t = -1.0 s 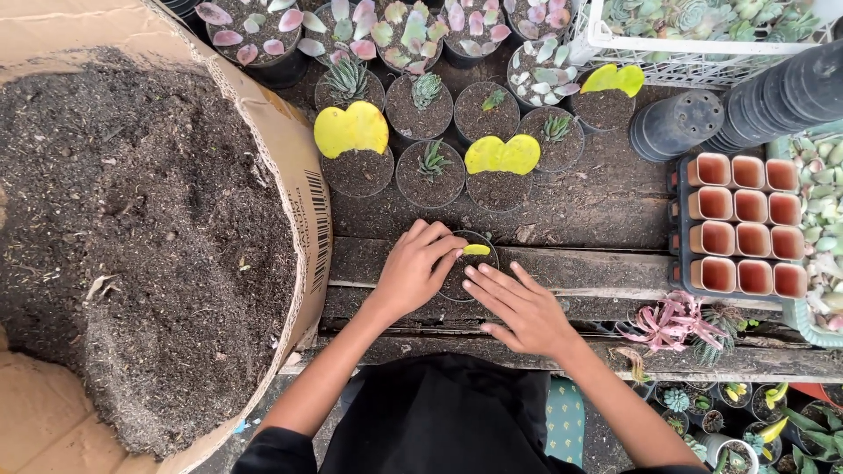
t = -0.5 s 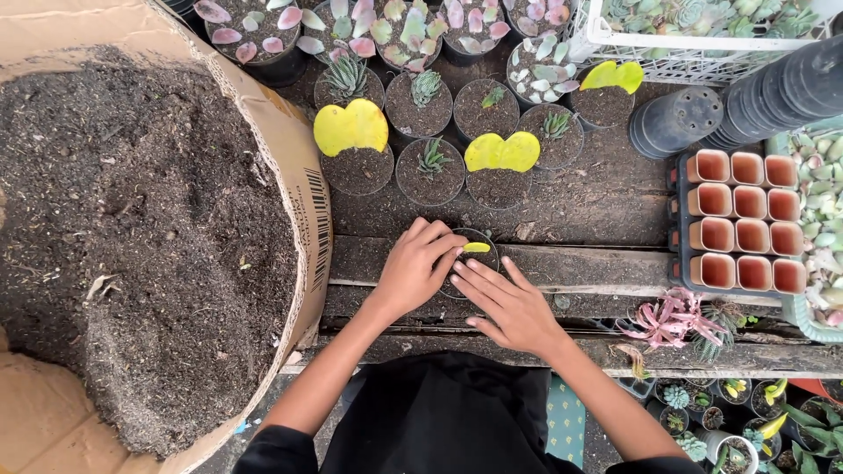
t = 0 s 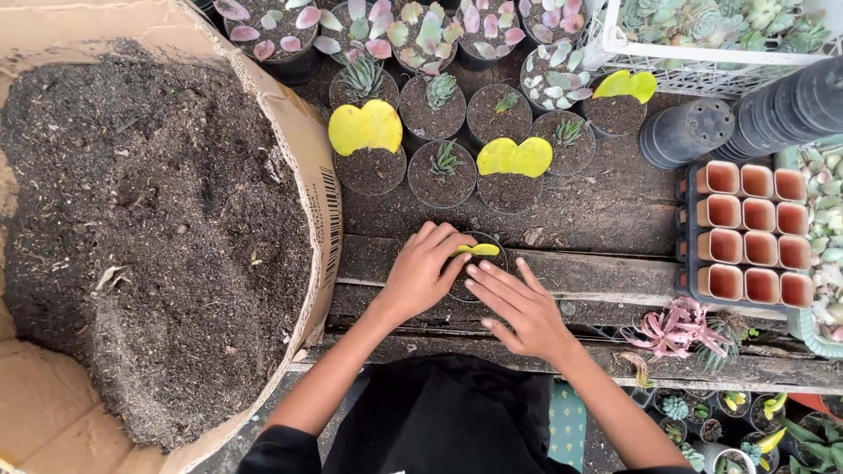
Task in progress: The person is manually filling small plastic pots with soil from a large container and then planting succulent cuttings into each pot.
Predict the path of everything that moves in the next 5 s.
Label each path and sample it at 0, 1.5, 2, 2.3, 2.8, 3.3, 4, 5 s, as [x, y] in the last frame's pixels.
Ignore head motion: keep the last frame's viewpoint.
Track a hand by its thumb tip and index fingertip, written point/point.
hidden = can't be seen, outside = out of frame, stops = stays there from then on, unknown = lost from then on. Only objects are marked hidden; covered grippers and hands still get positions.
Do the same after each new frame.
left hand: [464, 258]/[474, 247] [214, 330]/[150, 281] [211, 319]/[155, 265] [193, 302]/[169, 232] [418, 222]/[435, 192] [438, 220]/[464, 203] [441, 241]/[472, 227] [442, 240]/[476, 234]
right hand: [480, 322]/[464, 283] [253, 308]/[229, 284] [251, 280]/[239, 281] [253, 249]/[229, 231] [460, 222]/[440, 212] [485, 218]/[460, 214] [511, 230]/[471, 231] [500, 247]/[473, 249]

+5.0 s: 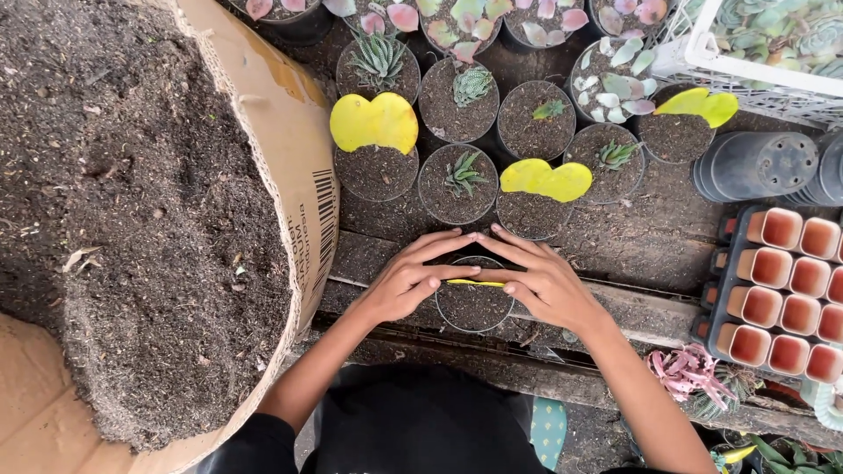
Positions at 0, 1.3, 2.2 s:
small black pot with yellow heart-shaped leaf: [474, 294] [476, 297] [667, 240]
left hand: [439, 281]/[479, 270] [462, 339]/[452, 268] [635, 263]/[644, 215]
right hand: [504, 287]/[474, 277] [470, 342]/[510, 275] [640, 272]/[710, 234]

